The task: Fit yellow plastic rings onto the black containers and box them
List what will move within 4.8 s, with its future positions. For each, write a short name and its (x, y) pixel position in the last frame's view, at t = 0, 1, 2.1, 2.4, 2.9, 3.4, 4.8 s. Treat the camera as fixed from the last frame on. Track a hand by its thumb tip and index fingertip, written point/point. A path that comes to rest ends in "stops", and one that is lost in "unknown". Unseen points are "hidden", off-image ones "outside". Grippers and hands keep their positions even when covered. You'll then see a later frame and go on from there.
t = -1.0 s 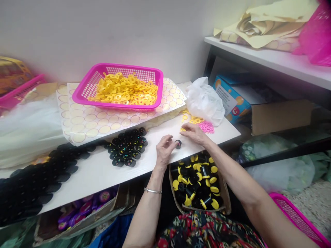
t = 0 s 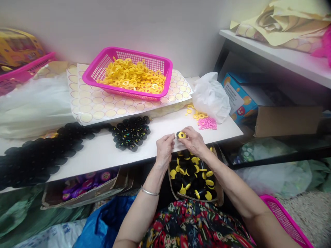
black round container: (179, 136) (180, 137) (181, 139) (180, 137) (181, 141) (194, 160) (195, 174)
yellow plastic ring with tab: (182, 135) (182, 132) (182, 137) (181, 133) (183, 138) (196, 157) (199, 172)
left hand: (176, 134)/(176, 137) (180, 130)/(183, 132) (181, 129)/(180, 135) (181, 129)/(179, 134) (185, 143)/(183, 134) (200, 165)/(199, 154) (202, 180)/(203, 176)
right hand: (180, 139)/(180, 136) (179, 135)/(177, 133) (180, 129)/(181, 134) (178, 131)/(181, 134) (180, 134)/(184, 136) (199, 171)/(194, 151) (197, 177)/(193, 170)

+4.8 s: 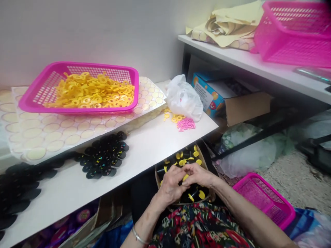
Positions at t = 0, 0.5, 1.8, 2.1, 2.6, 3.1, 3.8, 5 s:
left hand: (190, 185)/(189, 181) (127, 148)/(127, 146) (126, 146)/(131, 145) (136, 143)/(142, 142) (159, 143)/(160, 136) (160, 143)/(159, 139) stops
right hand: (183, 184)/(180, 177) (192, 187)/(189, 175) (182, 134)/(181, 134) (186, 135)/(184, 136) (180, 137)/(178, 139) (158, 139)/(157, 141) (158, 140)/(156, 142) (165, 120)/(163, 121)

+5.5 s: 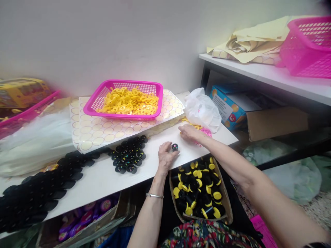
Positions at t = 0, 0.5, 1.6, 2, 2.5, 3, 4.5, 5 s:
black round container: (175, 147) (173, 149) (174, 150) (176, 150) (177, 152) (176, 152) (193, 195) (189, 200)
yellow plastic ring with tab: (180, 129) (180, 159) (176, 146) (176, 147) (178, 149) (176, 149) (195, 191) (193, 197)
left hand: (177, 151)/(172, 144) (177, 157)/(178, 159) (174, 145)/(176, 145) (175, 143)/(176, 145) (175, 143)/(177, 147) (175, 142)/(176, 147) (201, 196)/(201, 196) (201, 206)/(198, 200)
right hand: (180, 133)/(178, 132) (182, 163)/(179, 157) (173, 148)/(174, 148) (175, 142)/(174, 146) (175, 144)/(176, 146) (174, 142)/(175, 147) (192, 197)/(192, 191) (194, 210)/(188, 199)

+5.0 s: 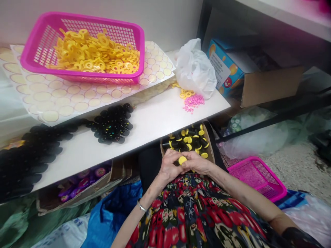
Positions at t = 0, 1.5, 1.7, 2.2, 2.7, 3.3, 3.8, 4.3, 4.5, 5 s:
black round container: hidden (138, 125) (154, 122) (158, 120) (163, 120) (159, 122) (162, 121) stops
yellow plastic ring with tab: hidden hidden hidden hidden hidden hidden hidden hidden (170, 100) (168, 111)
left hand: (189, 166)/(186, 162) (137, 126)/(140, 124) (154, 124)/(158, 119) (164, 124)/(159, 117) (166, 123)/(165, 120) (163, 124)/(164, 121) (165, 124)/(164, 121) stops
right hand: (182, 170)/(177, 161) (187, 119)/(184, 121) (188, 118)/(184, 119) (189, 116)/(186, 119) (167, 115)/(166, 118) (163, 119)/(159, 121) (168, 109)/(167, 110) (179, 97)/(178, 99) (172, 101)/(171, 104) (170, 111)/(171, 110)

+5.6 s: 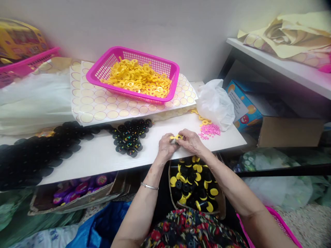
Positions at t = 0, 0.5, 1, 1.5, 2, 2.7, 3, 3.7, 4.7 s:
black round container: (174, 141) (178, 140) (179, 140) (179, 141) (180, 143) (178, 143) (184, 156) (188, 167) (196, 187)
yellow plastic ring with tab: (177, 137) (178, 135) (180, 136) (180, 137) (181, 140) (180, 140) (186, 152) (191, 164) (202, 189)
left hand: (178, 144)/(177, 139) (173, 138)/(174, 135) (178, 135)/(177, 136) (179, 135)/(178, 137) (181, 134)/(181, 136) (178, 134)/(177, 139) (187, 149)/(186, 149) (198, 174)/(195, 168) (207, 205)/(209, 190)
right hand: (178, 140)/(178, 138) (180, 139)/(180, 138) (181, 139)/(181, 140) (179, 140)/(180, 140) (180, 133)/(179, 138) (181, 136)/(182, 140) (189, 150)/(188, 149) (195, 168)/(194, 162) (203, 200)/(194, 185)

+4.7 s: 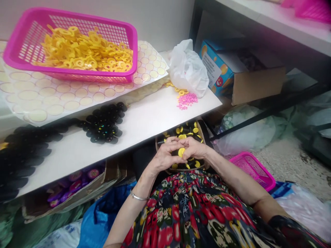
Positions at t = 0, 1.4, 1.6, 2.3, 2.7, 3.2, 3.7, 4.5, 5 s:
black round container: (176, 152) (176, 163) (176, 158) (175, 158) (167, 151) (178, 167) (188, 169) (197, 171) (193, 169)
yellow plastic ring with tab: (182, 152) (181, 162) (181, 158) (180, 158) (170, 150) (183, 165) (193, 167) (204, 170) (198, 168)
left hand: (187, 163)/(188, 151) (187, 171)/(186, 160) (187, 168)/(186, 157) (183, 167)/(183, 154) (175, 157)/(173, 146) (191, 176)/(190, 164) (201, 179)/(200, 169) (202, 179)/(201, 168) (197, 175)/(198, 168)
right hand: (183, 160)/(175, 151) (179, 168)/(169, 156) (184, 171)/(171, 155) (182, 140)/(176, 152) (183, 140)/(181, 142) (184, 173)/(178, 165) (193, 172)/(186, 165) (207, 170)/(197, 168) (199, 174)/(193, 164)

